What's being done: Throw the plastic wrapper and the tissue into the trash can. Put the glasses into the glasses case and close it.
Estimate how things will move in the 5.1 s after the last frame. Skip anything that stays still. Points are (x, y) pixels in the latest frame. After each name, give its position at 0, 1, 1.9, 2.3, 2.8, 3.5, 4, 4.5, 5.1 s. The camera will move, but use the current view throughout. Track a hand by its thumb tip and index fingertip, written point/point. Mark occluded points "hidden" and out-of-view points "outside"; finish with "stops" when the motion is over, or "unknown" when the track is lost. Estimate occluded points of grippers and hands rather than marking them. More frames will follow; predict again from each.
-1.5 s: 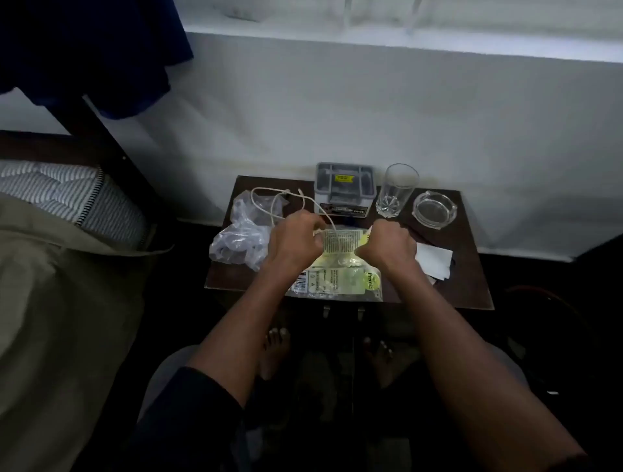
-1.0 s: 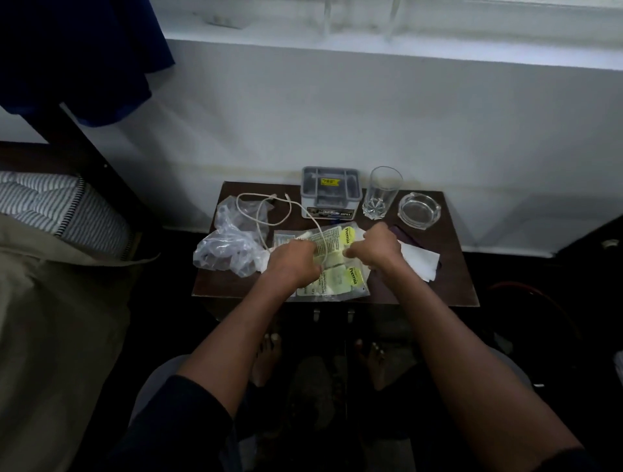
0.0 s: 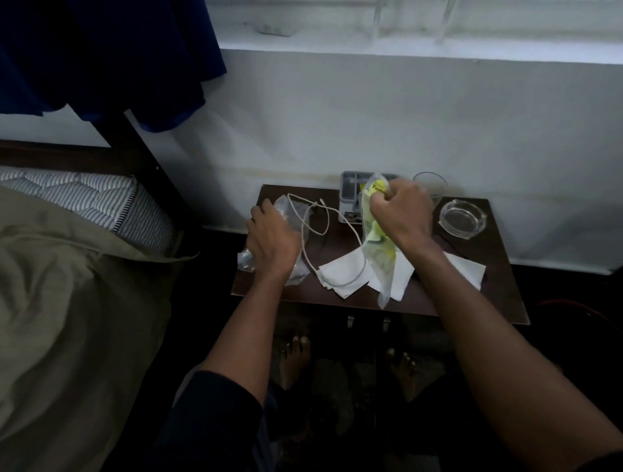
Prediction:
yellow printed plastic wrapper: (380, 238) (393, 234) outside outside outside (602, 348) stops
crumpled clear plastic bag: (277, 243) (349, 178) outside (596, 359) (575, 365) (566, 354) stops
white paper tissue: (464, 270) (464, 270) (464, 270) (464, 270) (464, 270) (464, 270) (464, 270) (434, 262) (448, 272)
left hand: (289, 231)/(268, 204) (321, 200)/(339, 173) outside (619, 335)/(622, 330) (601, 340)/(597, 329) (518, 258)/(527, 246) (414, 239)/(423, 229) (409, 258)/(414, 236) (413, 257)/(421, 239)
right hand: (383, 196)/(388, 208) (396, 192)/(408, 202) outside outside (612, 359)/(609, 360) (524, 274)/(524, 281) (444, 253)/(429, 243) (437, 258)/(442, 245) (439, 259)/(445, 244)

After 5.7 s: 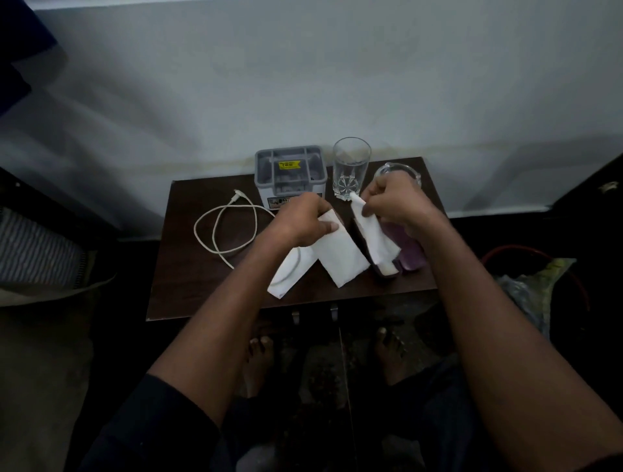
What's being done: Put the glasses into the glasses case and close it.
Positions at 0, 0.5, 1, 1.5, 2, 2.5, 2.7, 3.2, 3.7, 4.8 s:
white paper tissue: (375, 234) (300, 250) (316, 247) stops
white paper tissue: (340, 251) (263, 263) (257, 253) stops
dark blue glasses: hidden hidden (323, 235) (336, 221) (362, 215) (372, 240) (365, 238) (365, 241) (360, 237) (352, 235)
purple glasses case: (399, 251) (399, 251) (399, 251) (399, 251) (399, 251) (394, 242) (384, 238) (382, 239) (378, 237) (366, 233)
left hand: (333, 223)/(327, 228) (262, 226)/(271, 218) (300, 221)/(313, 210) (312, 206)/(327, 199) (364, 203)/(359, 195) (385, 237)/(370, 222) (377, 231)/(365, 219) (357, 235)/(359, 229) (368, 231)/(359, 240) (356, 226)/(350, 227)
right hand: (368, 214)/(364, 207) (289, 232)/(294, 229) (326, 228)/(331, 226) (347, 219)/(345, 223) (386, 222)/(374, 227) (396, 239)/(412, 232) (404, 232)/(406, 231) (399, 230)/(400, 228) (392, 229)/(395, 224) (378, 215)/(384, 221)

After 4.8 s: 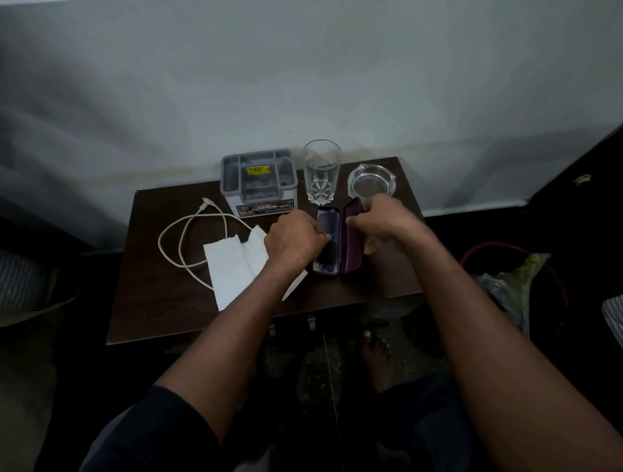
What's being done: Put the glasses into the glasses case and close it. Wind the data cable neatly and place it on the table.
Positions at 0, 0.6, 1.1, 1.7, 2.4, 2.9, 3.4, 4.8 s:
white paper tissue: (257, 248) (257, 248) (257, 248) (257, 248) (257, 248) (257, 248) (257, 248) (243, 268)
purple glasses case: (340, 239) (340, 237) (334, 231) (323, 223) (325, 234) (320, 238) (292, 250) (292, 250)
white data cable: (195, 238) (195, 238) (195, 238) (195, 238) (195, 238) (195, 238) (195, 238) (188, 223)
left hand: (329, 233)/(323, 233) (326, 234)/(316, 232) (316, 217)/(327, 228) (319, 232)/(321, 213) (317, 245)/(311, 226) (319, 255)/(311, 217) (268, 234)/(283, 211) (143, 231)/(153, 229)
right hand: (351, 220)/(358, 226) (340, 212)/(349, 218) (323, 251)/(335, 217) (333, 238)/(328, 231) (338, 254)/(333, 230) (339, 261)/(326, 224) (288, 229)/(286, 219) (251, 250)/(238, 246)

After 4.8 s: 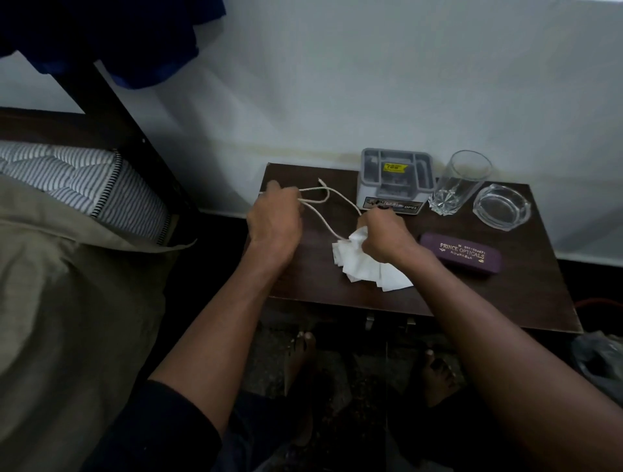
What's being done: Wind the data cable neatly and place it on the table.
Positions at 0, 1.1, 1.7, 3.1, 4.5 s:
white paper tissue: (364, 257) (419, 285) stops
white data cable: (316, 202) (370, 217) (372, 222) (364, 246) (344, 202)
left hand: (292, 200)/(296, 201) (383, 206)/(373, 218) (372, 166)/(376, 186) (367, 212)/(365, 244) (340, 166)/(337, 171)
right hand: (374, 242)/(359, 235) (409, 188)/(393, 189) (395, 202)/(379, 208) (365, 233)/(370, 228) (365, 236)/(370, 244)

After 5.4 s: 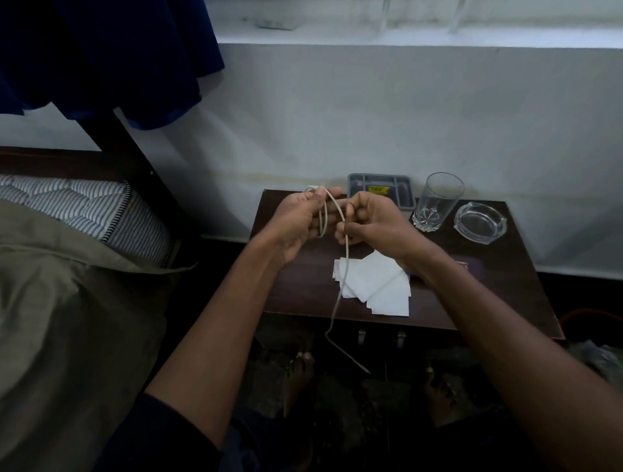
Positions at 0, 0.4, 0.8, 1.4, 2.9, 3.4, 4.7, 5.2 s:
white data cable: (326, 214) (319, 222) (334, 257) (322, 201) (355, 213) (354, 223) (362, 202) (366, 213)
left hand: (322, 189)/(339, 195) (317, 189)/(318, 187) (343, 245)/(354, 268) (316, 178)/(334, 173) (337, 201)/(352, 216) (345, 188)/(351, 202) (343, 173)/(343, 189) (359, 185)/(334, 199)
right hand: (342, 229)/(348, 218) (338, 271)/(349, 279) (357, 249)/(356, 251) (342, 258)/(338, 273) (379, 200)/(383, 204) (369, 227)/(364, 221) (385, 212)/(379, 203) (381, 191)/(370, 213)

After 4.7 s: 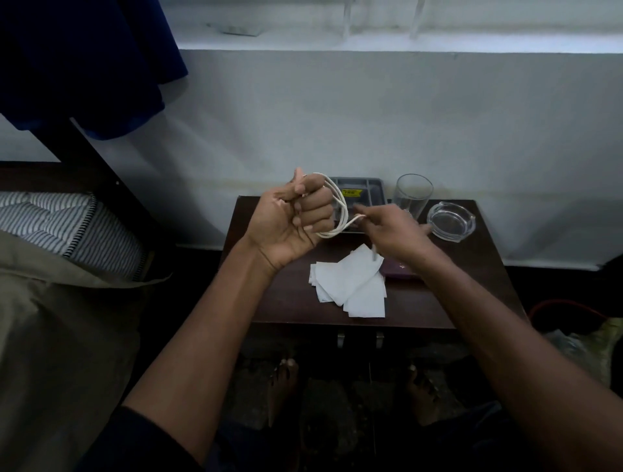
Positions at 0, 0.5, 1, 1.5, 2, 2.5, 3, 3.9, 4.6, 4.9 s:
white data cable: (332, 206) (335, 217) (328, 215) (329, 221) (333, 221) (335, 216) (334, 220) (339, 230) (340, 226) (339, 233)
left hand: (310, 178)/(309, 194) (326, 189)/(302, 205) (314, 190)/(290, 205) (316, 192)/(296, 207) (320, 185)/(333, 212) (320, 192)/(322, 198) (318, 190)/(311, 208) (332, 199)/(328, 202) (329, 195)/(332, 215) (323, 214)/(336, 219)
right hand: (356, 216)/(350, 207) (351, 195)/(340, 217) (349, 218)/(339, 206) (335, 208)/(334, 208) (347, 219)/(342, 220) (325, 206)/(332, 226) (389, 165)/(370, 177) (354, 204)/(341, 219) (351, 202)/(339, 213) (326, 214)/(328, 217)

